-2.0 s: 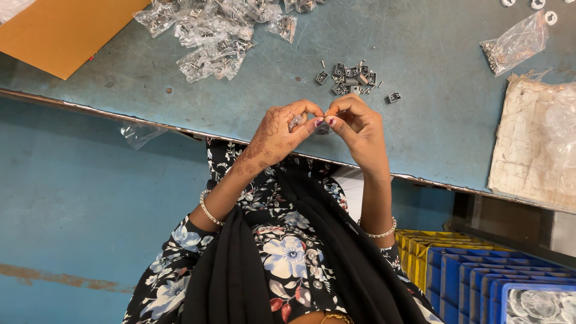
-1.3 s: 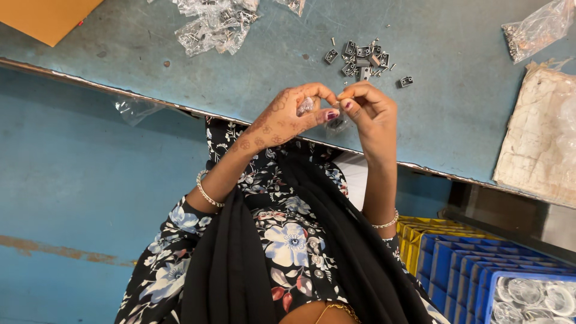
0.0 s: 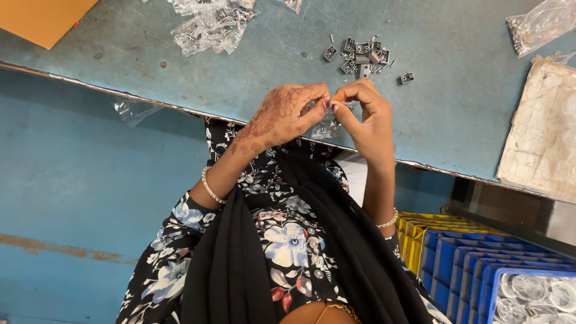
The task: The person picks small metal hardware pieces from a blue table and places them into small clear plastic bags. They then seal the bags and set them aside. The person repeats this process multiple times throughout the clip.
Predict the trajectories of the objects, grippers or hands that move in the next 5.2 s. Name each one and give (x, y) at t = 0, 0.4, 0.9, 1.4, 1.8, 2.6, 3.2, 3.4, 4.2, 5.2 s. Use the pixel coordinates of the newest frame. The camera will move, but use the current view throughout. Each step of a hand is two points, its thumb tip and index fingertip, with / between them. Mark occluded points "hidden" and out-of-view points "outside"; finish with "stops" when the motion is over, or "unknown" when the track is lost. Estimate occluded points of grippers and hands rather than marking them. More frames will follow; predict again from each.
small clear bag of hardware: (328, 124) (330, 109) (346, 108) (353, 91) (387, 59) (376, 56) (367, 50) (369, 52) hidden hidden
left hand: (325, 105)/(320, 104) (333, 86)/(333, 100) (342, 88)/(337, 88) (341, 92)/(338, 92) (322, 76)/(319, 81) (322, 76)/(317, 87) (325, 78)/(320, 88) (326, 79)/(321, 89) (323, 77)/(314, 88) (286, 55)/(293, 51)
right hand: (333, 106)/(336, 101) (338, 97)/(345, 93) (355, 86)/(355, 85) (365, 74)/(367, 73) (400, 54)/(398, 43) (372, 53)/(376, 34) (382, 42)/(380, 35) (384, 45)/(382, 36) (361, 49)/(363, 38) (320, 17)/(317, 11)

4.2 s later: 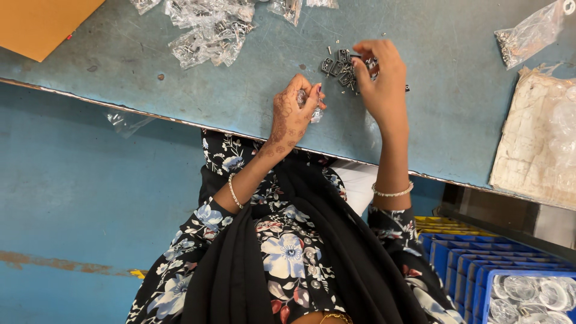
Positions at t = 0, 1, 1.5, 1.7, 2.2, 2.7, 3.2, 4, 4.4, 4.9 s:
small clear bag of hardware: (286, 10) (286, 10) (320, 50) (352, 92) (375, 125) (377, 135) (365, 142) (374, 122) (360, 102) (359, 94)
left hand: (319, 86)/(311, 97) (283, 65)/(289, 61) (295, 67)/(299, 64) (329, 80)/(328, 67) (353, 107)/(353, 93) (355, 106)/(353, 100) (347, 103)/(345, 107) (349, 107)/(347, 106) (336, 94)/(336, 95) (333, 93)/(335, 92)
right hand: (356, 59)/(358, 48) (315, 28)/(312, 22) (329, 41)/(324, 41) (364, 82)/(358, 78) (369, 101)/(368, 97) (364, 104)/(367, 100) (357, 117)/(359, 110) (396, 106)/(400, 102) (421, 97)/(420, 94) (356, 105)/(351, 115)

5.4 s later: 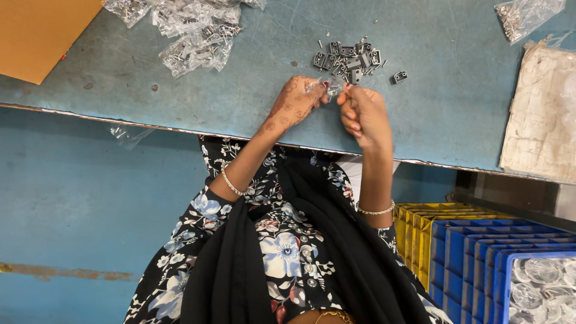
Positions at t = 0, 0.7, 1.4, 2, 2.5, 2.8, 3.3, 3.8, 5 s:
small clear bag of hardware: (332, 87) (325, 89) (305, 92) (273, 70) (212, 93) (175, 106) hidden hidden hidden
small clear bag of hardware: (177, 59) (177, 59) (177, 59) (177, 59) (177, 59) (177, 59) (177, 51) (238, 81) (308, 103)
left hand: (327, 84)/(323, 102) (317, 72)/(322, 85) (311, 81)/(306, 93) (279, 69)/(293, 47) (201, 86)/(210, 87) (174, 96)/(186, 96) (82, 96)/(112, 124) (193, 75)/(199, 61) (301, 99)/(299, 101)
right hand: (350, 86)/(346, 103) (344, 88)/(343, 107) (319, 87)/(317, 92) (272, 75)/(276, 42) (199, 110)/(188, 63) (189, 127)/(174, 62) (176, 107)/(168, 57) (243, 94)/(243, 91) (317, 108)/(319, 103)

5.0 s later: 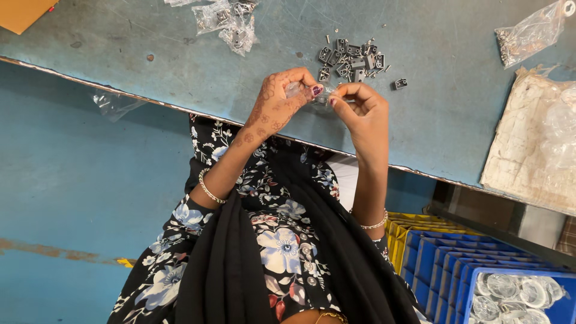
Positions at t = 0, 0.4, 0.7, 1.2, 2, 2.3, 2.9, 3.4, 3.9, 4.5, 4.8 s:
small clear bag of hardware: (322, 95) (327, 105) (329, 112) (325, 85) (352, 79) (349, 55) (343, 57) (292, 57) (256, 70) (216, 47) (276, 51)
small clear bag of hardware: (239, 35) (239, 35) (239, 35) (239, 35) (239, 35) (239, 35) (239, 35) (239, 35) (239, 35) (275, 47) (307, 66)
left hand: (318, 89)/(314, 91) (325, 100)/(321, 98) (329, 100)/(326, 104) (307, 73)/(312, 83) (350, 70)/(363, 62) (337, 55)/(342, 39) (339, 57)/(338, 46) (291, 51)/(303, 16) (258, 67)/(269, 58) (235, 23)/(250, 28) (306, 61)/(305, 55)
right hand: (332, 100)/(334, 96) (333, 96)/(334, 91) (335, 98)/(339, 97) (387, 96)/(388, 85) (369, 71)/(361, 76) (365, 54)/(363, 51) (354, 52)/(346, 55) (293, 62)/(285, 33) (272, 38)/outside (289, 44)/(288, 40) (320, 58)/(320, 53)

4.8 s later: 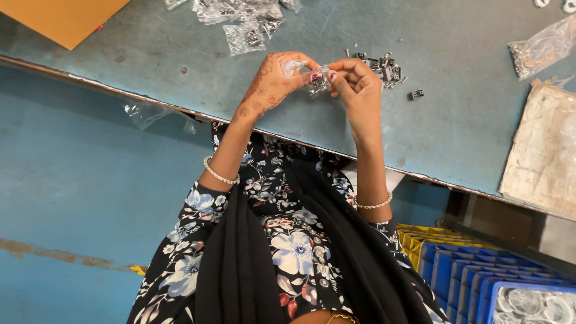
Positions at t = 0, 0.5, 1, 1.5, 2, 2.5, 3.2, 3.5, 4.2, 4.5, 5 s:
small clear bag of hardware: (291, 67) (303, 79) (313, 81) (315, 89) (317, 91) (316, 87) (301, 90) (315, 92) (317, 98) (324, 101) (328, 96)
small clear bag of hardware: (320, 81) (327, 95) (331, 105) (335, 103) (336, 104) (334, 113) (348, 102) (346, 107) (347, 109) (349, 110) (351, 114)
left hand: (319, 77)/(317, 72) (322, 88)/(321, 84) (330, 90)/(327, 93) (331, 97)/(329, 94) (331, 99)/(329, 95) (332, 100)/(328, 103) (323, 87)/(330, 86) (338, 97)/(340, 95) (339, 102)/(338, 100) (339, 106)/(336, 102) (344, 104)/(345, 105)
right hand: (332, 74)/(331, 69) (334, 85)/(336, 81) (339, 96)/(341, 90) (339, 97)/(342, 90) (340, 96)/(342, 92) (338, 100)/(343, 98) (363, 100)/(362, 93) (357, 105)/(356, 99) (353, 106)/(354, 99) (348, 106)/(352, 103) (352, 107)/(357, 106)

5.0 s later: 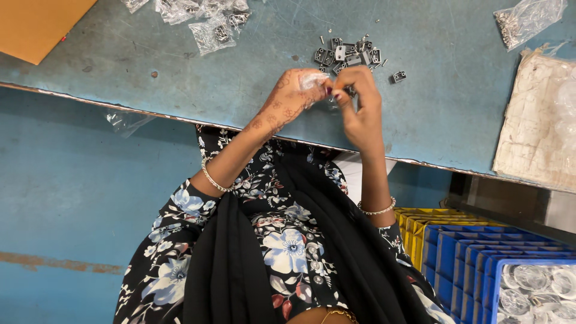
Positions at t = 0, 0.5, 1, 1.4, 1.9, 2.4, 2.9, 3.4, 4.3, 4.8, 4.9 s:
small clear bag of hardware: (311, 80) (312, 77) (314, 75) (318, 76) (317, 76) (318, 75) (312, 71) (305, 62) (315, 70) (325, 75) (324, 77)
small clear bag of hardware: (335, 98) (366, 70) (358, 53) (347, 55) (353, 53) (351, 53) (361, 51) (364, 50) (360, 58) (374, 51) (373, 52)
left hand: (329, 87)/(331, 89) (332, 80)/(331, 79) (330, 70)/(327, 69) (331, 72)/(329, 68) (331, 73)/(329, 66) (332, 71)/(329, 66) (328, 64)/(326, 63) (325, 54)/(323, 48) (340, 71)/(332, 49) (343, 79)/(342, 60) (344, 78)/(342, 59)
right hand: (336, 91)/(341, 89) (387, 54)/(389, 53) (373, 54)/(379, 40) (361, 51)/(369, 32) (359, 53)/(368, 54) (362, 57)/(367, 55) (377, 57)/(378, 58) (380, 61)/(379, 56) (382, 63)/(381, 60) (391, 62)/(390, 58) (391, 62)/(390, 59)

